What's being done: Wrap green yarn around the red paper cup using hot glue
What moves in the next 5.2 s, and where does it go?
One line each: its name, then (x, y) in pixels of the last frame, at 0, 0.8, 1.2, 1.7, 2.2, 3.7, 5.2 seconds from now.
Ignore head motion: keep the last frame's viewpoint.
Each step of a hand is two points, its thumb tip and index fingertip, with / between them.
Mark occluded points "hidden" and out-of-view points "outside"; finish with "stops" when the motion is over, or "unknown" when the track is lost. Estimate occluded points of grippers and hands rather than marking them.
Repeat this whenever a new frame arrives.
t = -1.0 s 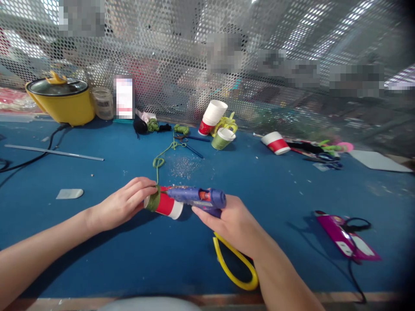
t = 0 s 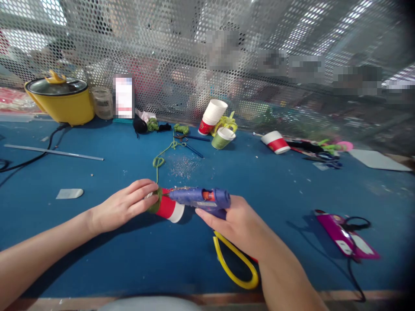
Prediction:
blue hot glue gun: (204, 200) (201, 195) (202, 199) (202, 201) (201, 194) (212, 172) (215, 183)
right hand: (198, 208)/(198, 209) (196, 204)/(194, 206) (198, 208)/(199, 212) (199, 211)/(199, 214) (195, 203)/(195, 207) (208, 166)/(213, 178) (163, 174)/(164, 182)

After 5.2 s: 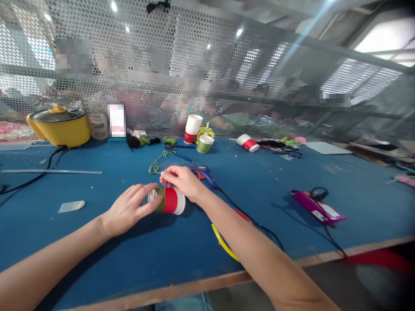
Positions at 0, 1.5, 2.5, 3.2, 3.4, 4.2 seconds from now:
red and white paper cup: (169, 200) (173, 210) (174, 213) (176, 217) (176, 218) (166, 202)
left hand: (148, 201)/(160, 198) (159, 219)/(163, 205) (157, 221)/(166, 211) (156, 221)/(173, 200) (154, 224)/(172, 199) (151, 211)/(160, 193)
right hand: (160, 173)/(161, 181) (161, 183)/(168, 191) (162, 190)/(167, 198) (158, 188)/(162, 194) (155, 189)/(159, 196) (172, 211)/(164, 191)

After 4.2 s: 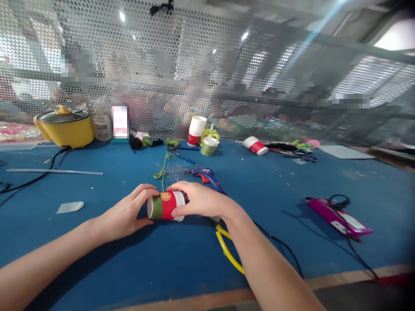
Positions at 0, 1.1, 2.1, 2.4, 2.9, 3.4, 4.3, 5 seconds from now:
blue hot glue gun: (206, 176) (211, 163) (197, 199) (197, 200) (198, 198) (197, 195) (198, 197) (196, 200)
left hand: (150, 215)/(160, 196) (151, 213)/(162, 199) (152, 211)/(157, 192) (151, 210)/(157, 192) (151, 207)/(159, 193) stops
right hand: (171, 216)/(164, 194) (203, 174)/(204, 174) (190, 210)/(194, 211) (190, 212)/(194, 212) (190, 210)/(192, 210) (189, 206)/(185, 202) (190, 210)/(188, 208) (189, 213)/(192, 214)

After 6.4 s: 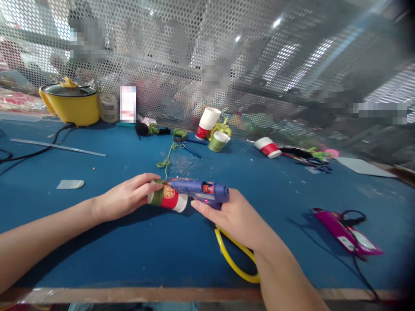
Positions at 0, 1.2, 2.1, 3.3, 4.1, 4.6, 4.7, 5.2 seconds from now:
red and white paper cup: (168, 197) (164, 187) (173, 207) (177, 213) (177, 213) (177, 211) (176, 212) (177, 215)
blue hot glue gun: (203, 190) (218, 163) (223, 177) stops
green yarn strand: (164, 162) (164, 162) (167, 166) (176, 169) stops
left hand: (150, 195)/(162, 188) (148, 193)/(159, 178) (147, 199)/(169, 200) (160, 219)/(170, 201) (159, 217)/(170, 207) (164, 221)/(171, 196) (164, 220)/(171, 197) (158, 217)/(171, 202)
right hand: (192, 200)/(186, 194) (213, 164)/(217, 175) (163, 182)/(164, 189) (173, 174)/(178, 184) (166, 183)/(175, 192) (164, 181)/(176, 191) (165, 182)/(176, 191) (167, 183)/(175, 192)

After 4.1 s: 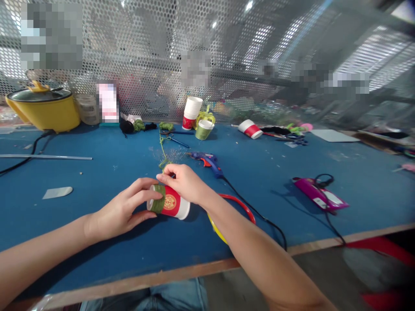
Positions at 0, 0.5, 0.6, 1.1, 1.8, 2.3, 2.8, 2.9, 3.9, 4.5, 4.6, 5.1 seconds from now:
red and white paper cup: (169, 202) (168, 200) (168, 201) (169, 204) (171, 207) (171, 208) (164, 192) (162, 190) (158, 184) stops
blue hot glue gun: (209, 162) (209, 162) (209, 162) (209, 162) (209, 162) (209, 162) (208, 159) (206, 157) (190, 171) (190, 175) stops
left hand: (153, 209)/(162, 198) (158, 211)/(162, 187) (157, 211)/(161, 188) (152, 209)/(162, 193) (155, 215)/(167, 191) (154, 215)/(163, 193) (148, 201)/(155, 184) (148, 200)/(154, 184) (144, 188)/(152, 176) stops
right hand: (156, 176)/(166, 183) (154, 174)/(166, 182) (155, 175)/(167, 182) (156, 175)/(165, 182) (154, 176)/(164, 183) (169, 163)/(176, 173) (211, 168)/(210, 166) (210, 167)/(210, 162) (183, 181)/(189, 190) (184, 183)/(181, 184) (184, 184)/(182, 185) (184, 185)/(185, 189)

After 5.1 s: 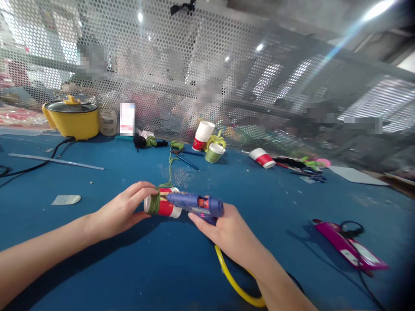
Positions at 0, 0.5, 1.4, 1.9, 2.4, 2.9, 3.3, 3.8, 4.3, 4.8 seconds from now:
blue hot glue gun: (199, 205) (197, 209) (200, 206) (200, 204) (200, 202) (201, 206) (198, 211) (200, 204) (201, 195) (215, 182)
right hand: (192, 212)/(192, 216) (191, 216)/(195, 220) (193, 212)/(193, 217) (193, 211)/(193, 214) (193, 209)/(191, 210) (193, 213)/(195, 217) (192, 217)/(194, 222) (194, 211)/(191, 212) (194, 205)/(196, 212) (213, 182)/(216, 194)

